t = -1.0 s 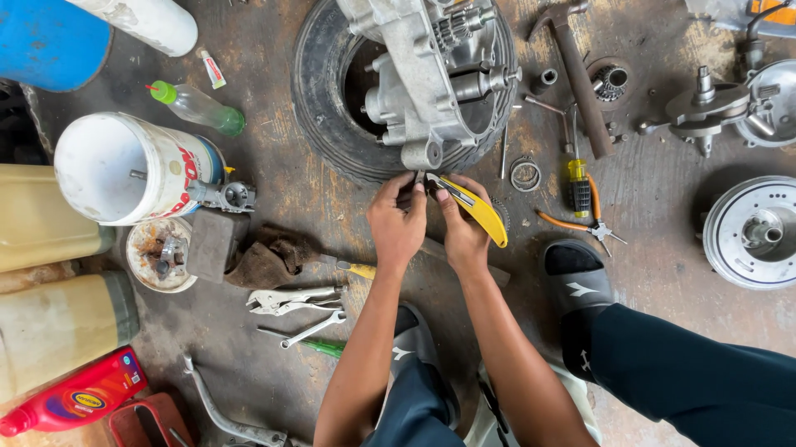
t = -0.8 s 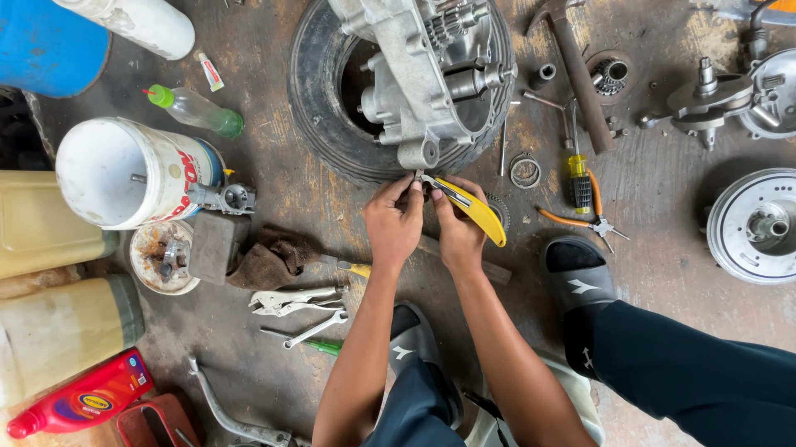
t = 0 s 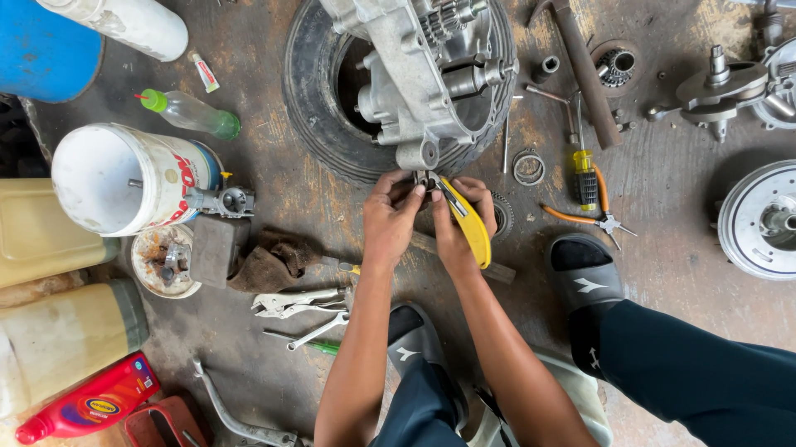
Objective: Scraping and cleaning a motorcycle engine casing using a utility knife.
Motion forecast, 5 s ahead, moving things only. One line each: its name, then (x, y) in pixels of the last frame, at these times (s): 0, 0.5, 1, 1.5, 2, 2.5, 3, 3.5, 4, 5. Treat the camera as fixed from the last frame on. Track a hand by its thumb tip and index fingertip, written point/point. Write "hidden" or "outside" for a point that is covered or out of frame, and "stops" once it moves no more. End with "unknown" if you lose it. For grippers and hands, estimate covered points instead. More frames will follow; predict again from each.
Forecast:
yellow utility knife: (466, 220) (461, 223) (457, 227) (440, 229) (434, 231) stops
right hand: (438, 190)/(454, 194) (438, 211)/(452, 183) (454, 205)/(450, 188) (434, 187)/(435, 189) (430, 190)/(432, 196) (430, 187)/(433, 198) (428, 185)/(432, 198) (431, 190)/(434, 203) (428, 185)/(433, 199) (423, 188)/(430, 200)

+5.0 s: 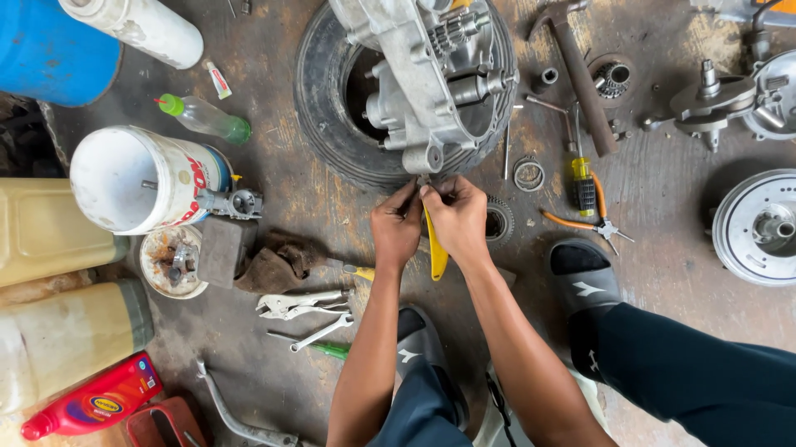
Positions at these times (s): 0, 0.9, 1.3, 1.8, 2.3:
yellow utility knife: (434, 235) (451, 226) (459, 204) stops
right hand: (429, 191)/(436, 203) (443, 192)/(446, 191) (442, 194)/(449, 187) (439, 193)/(448, 197) (444, 191)/(451, 200)

